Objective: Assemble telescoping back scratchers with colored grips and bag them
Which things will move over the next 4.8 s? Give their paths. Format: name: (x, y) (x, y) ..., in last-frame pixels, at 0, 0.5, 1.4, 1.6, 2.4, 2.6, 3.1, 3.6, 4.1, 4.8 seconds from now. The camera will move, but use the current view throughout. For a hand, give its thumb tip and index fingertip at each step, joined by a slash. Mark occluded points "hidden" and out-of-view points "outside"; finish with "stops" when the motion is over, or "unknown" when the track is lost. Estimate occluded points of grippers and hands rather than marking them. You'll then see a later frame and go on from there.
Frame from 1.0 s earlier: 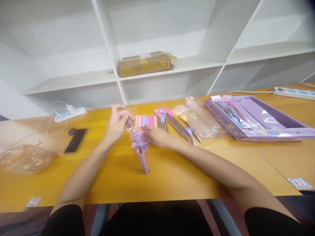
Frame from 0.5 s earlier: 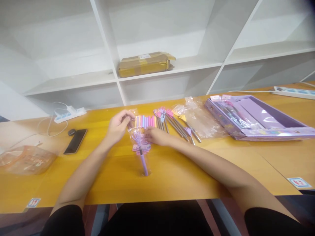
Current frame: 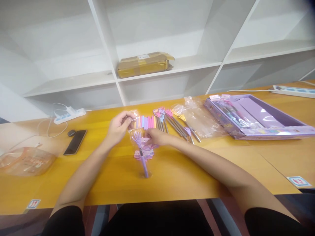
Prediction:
purple back scratcher in clear bag: (141, 148) (145, 155) (148, 163) (148, 163) (150, 161) (150, 160) (152, 162) (153, 158) (148, 154) (148, 152)
pink header card: hidden (159, 106) (143, 127) (143, 128) (141, 132) (142, 131) (145, 132) (148, 128) (143, 124) (144, 123)
left hand: (131, 118)/(135, 120) (137, 121)/(140, 120) (131, 120)/(147, 124) (131, 120)/(147, 124) (130, 118)/(143, 121) (132, 119)/(145, 121) (136, 122)/(148, 124) (146, 133)/(143, 112) (147, 129)/(146, 120) (145, 125)/(143, 123)
right hand: (147, 144)/(147, 140) (157, 109)/(162, 104) (151, 123)/(144, 124) (151, 125)/(142, 126) (148, 132)/(141, 133) (148, 128)/(144, 124) (144, 128)/(144, 119) (146, 120)/(150, 120) (148, 126)/(146, 126) (144, 128)/(149, 119)

